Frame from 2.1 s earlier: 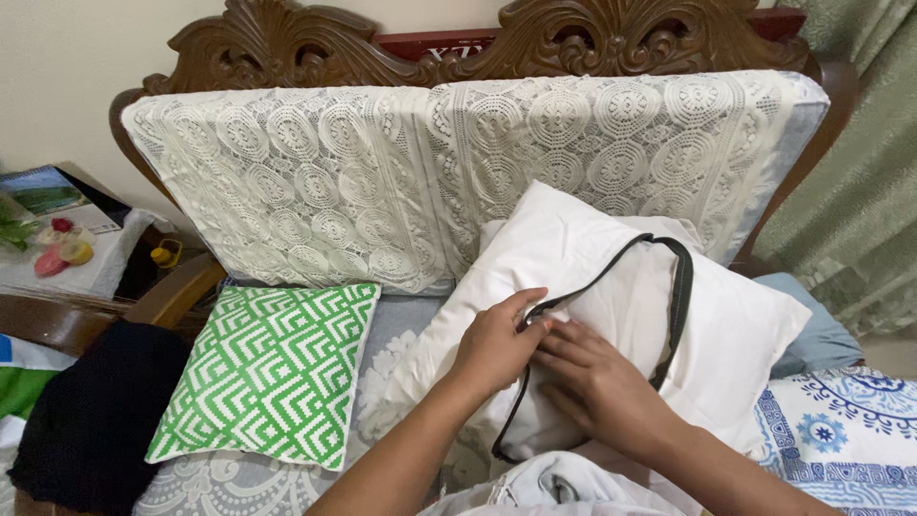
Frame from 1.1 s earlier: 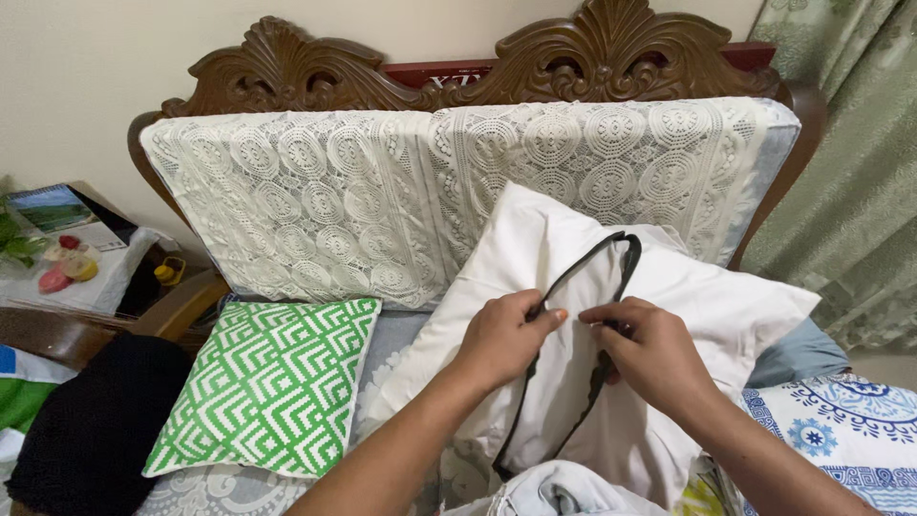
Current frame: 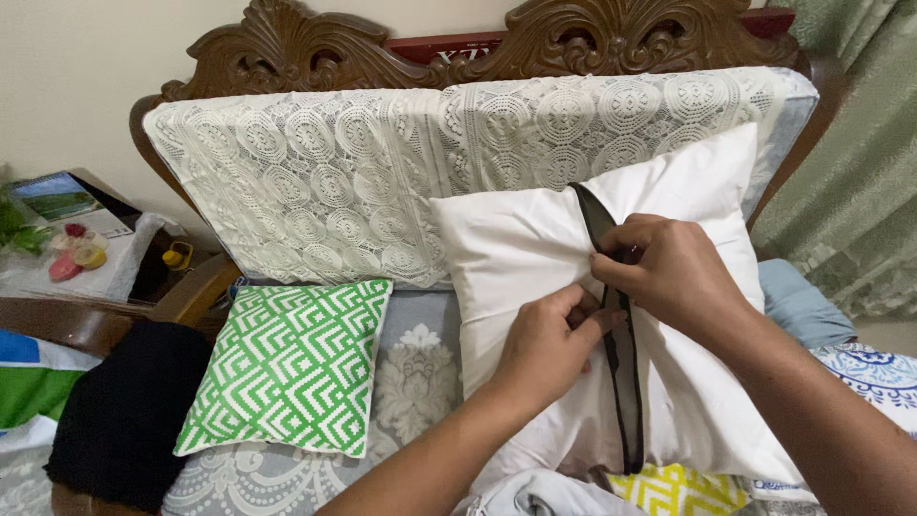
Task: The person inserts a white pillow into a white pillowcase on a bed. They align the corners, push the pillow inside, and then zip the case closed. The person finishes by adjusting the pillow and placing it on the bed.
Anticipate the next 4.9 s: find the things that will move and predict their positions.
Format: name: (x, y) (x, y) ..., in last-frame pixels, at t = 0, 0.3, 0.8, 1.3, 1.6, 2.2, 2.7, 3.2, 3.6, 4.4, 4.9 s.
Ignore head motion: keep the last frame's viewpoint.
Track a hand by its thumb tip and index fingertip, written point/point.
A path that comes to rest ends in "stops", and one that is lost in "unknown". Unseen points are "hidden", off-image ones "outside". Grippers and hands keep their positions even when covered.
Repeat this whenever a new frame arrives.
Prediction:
white pillow in a white case with a black zipper: (609, 315) (598, 289) (592, 265) (599, 264) (605, 272) (649, 314) (619, 326) (625, 362) (622, 366) (615, 366) (612, 362)
left hand: (615, 319)/(600, 324) (536, 254)/(517, 234) (492, 215)/(447, 174) (492, 222)/(450, 188) (492, 249)/(449, 221) (538, 313)/(483, 295) (533, 353)/(516, 326) (483, 318)/(494, 318) (492, 320)/(500, 330) (542, 301)/(543, 295) (571, 303)/(571, 298)
right hand: (597, 263)/(607, 254) (610, 243)/(616, 227) (603, 220)/(606, 207) (612, 210)/(613, 200) (605, 208)/(606, 198) (614, 232)/(613, 220) (592, 295)/(593, 284) (574, 357)/(568, 342) (538, 369)/(536, 355) (633, 386)/(632, 367) (608, 330)/(631, 313)

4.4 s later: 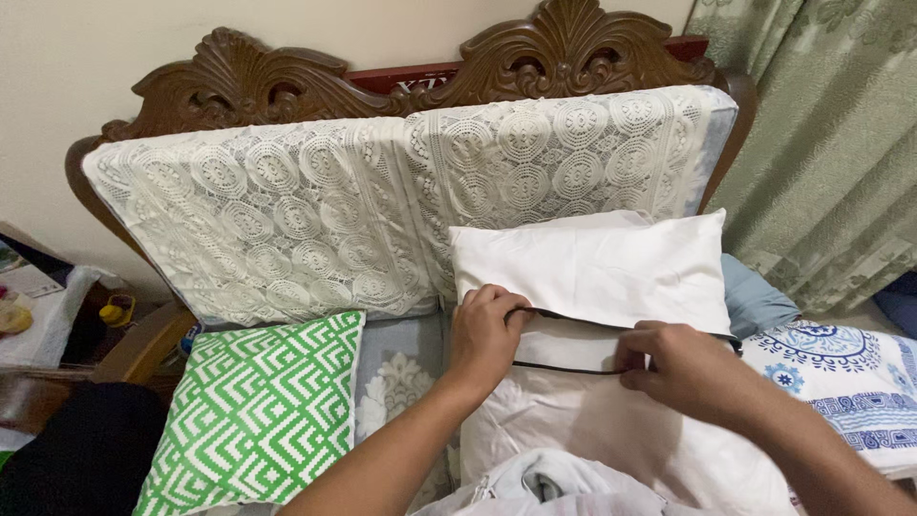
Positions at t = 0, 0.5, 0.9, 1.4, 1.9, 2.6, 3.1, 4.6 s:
white pillow in a white case with a black zipper: (602, 365) (601, 362) (599, 359) (588, 328) (639, 304) (632, 293) (607, 306) (610, 311)
left hand: (526, 313)/(525, 307) (556, 310)/(555, 306) (552, 307)/(552, 303) (591, 330)/(570, 335) (642, 401)/(577, 303) (583, 380)/(537, 266) (556, 346)/(508, 292) (538, 214)/(528, 227)
right hand: (621, 382)/(617, 365) (591, 332)/(609, 314) (591, 320)/(603, 305) (633, 227)/(631, 238) (706, 201)/(696, 200) (691, 209)/(684, 207) (647, 236)/(651, 243) (681, 266)/(690, 270)

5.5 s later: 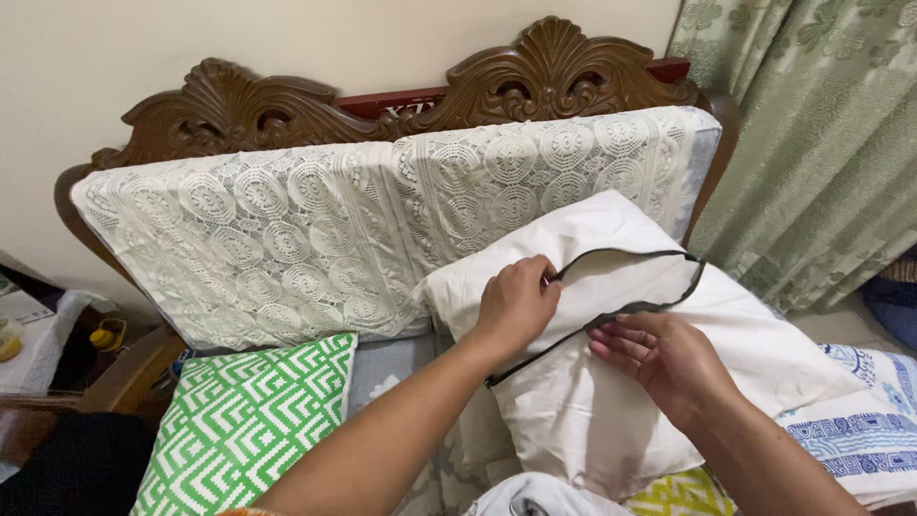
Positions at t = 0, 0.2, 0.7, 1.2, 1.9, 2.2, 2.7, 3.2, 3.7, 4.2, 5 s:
white pillow in a white case with a black zipper: (630, 337) (620, 336) (610, 334) (625, 343) stops
left hand: (559, 285)/(551, 281) (528, 306)/(525, 300) (490, 361)/(481, 360) (483, 382)/(486, 378) (494, 391)/(502, 395) (493, 385)/(501, 387) (498, 366)/(516, 399) (498, 370)/(519, 392) (501, 376)/(516, 383) (507, 381)/(515, 388) (509, 381)/(509, 392)
right hand: (628, 317)/(616, 321) (607, 311)/(601, 308) (510, 367)/(501, 354) (508, 396)/(499, 388) (503, 391)/(515, 392) (503, 389)/(515, 387) (501, 384)/(513, 379) (500, 382)/(519, 377) (510, 386)/(520, 379) (509, 392)/(521, 383) (524, 384)/(535, 375)

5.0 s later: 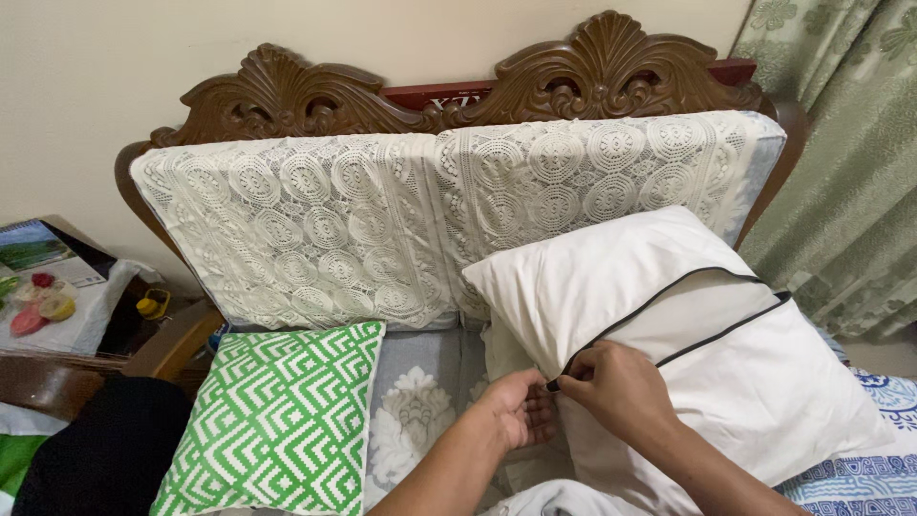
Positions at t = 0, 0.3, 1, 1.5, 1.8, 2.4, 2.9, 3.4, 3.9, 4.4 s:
left hand: (545, 379)/(544, 390) (547, 381)/(541, 392) (547, 384)/(540, 396) (537, 384)/(539, 399) (558, 383)/(543, 366) (562, 388)/(551, 380) (554, 391)/(541, 381) (559, 398)/(539, 387) (557, 397)/(539, 386) (583, 390)/(570, 355)
right hand: (566, 383)/(577, 376) (570, 378)/(581, 374) (584, 375)/(596, 372) (578, 372)/(590, 361) (574, 378)/(587, 367) (571, 381)/(584, 381) (567, 377)/(583, 377) (576, 372)/(585, 371) (583, 371)/(596, 362) (587, 368)/(604, 366)

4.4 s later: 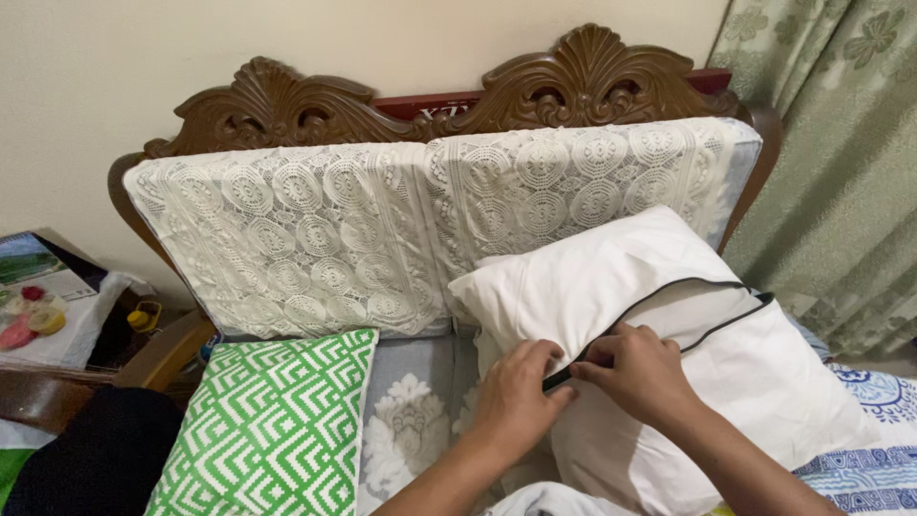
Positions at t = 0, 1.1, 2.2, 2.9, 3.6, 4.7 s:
left hand: (570, 394)/(557, 360) (549, 395)/(543, 381) (546, 396)/(537, 386) (546, 396)/(536, 384) (540, 396)/(531, 384) (554, 389)/(545, 375)
right hand: (575, 373)/(592, 371) (567, 389)/(571, 385) stops

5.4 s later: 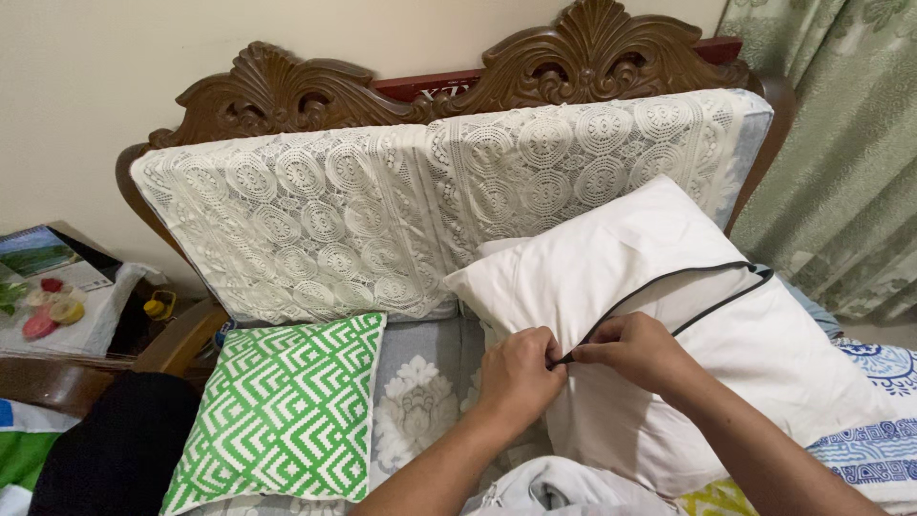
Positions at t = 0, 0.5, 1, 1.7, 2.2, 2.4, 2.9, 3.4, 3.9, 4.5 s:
white pillow in a white case with a black zipper: (663, 327) (663, 327) (662, 325) (622, 296) (588, 295) (578, 295) (582, 297) (578, 303) (579, 310) (579, 316)
left hand: (562, 366)/(551, 360) (561, 368)/(549, 361) (565, 361)/(553, 351) (583, 289)/(578, 277) (537, 297)/(526, 280) (539, 293)/(526, 282) (538, 307)/(526, 288) (530, 320)/(519, 302) (526, 330)/(515, 314) (555, 332)/(555, 295)
right hand: (579, 356)/(592, 357) (581, 355)/(589, 360) (584, 348)/(591, 351) (627, 277)/(619, 284) (592, 277)/(582, 286) (583, 280)/(570, 289) (592, 288)/(579, 299) (594, 300)/(577, 311) (602, 308)/(586, 321) (623, 288)/(601, 303)

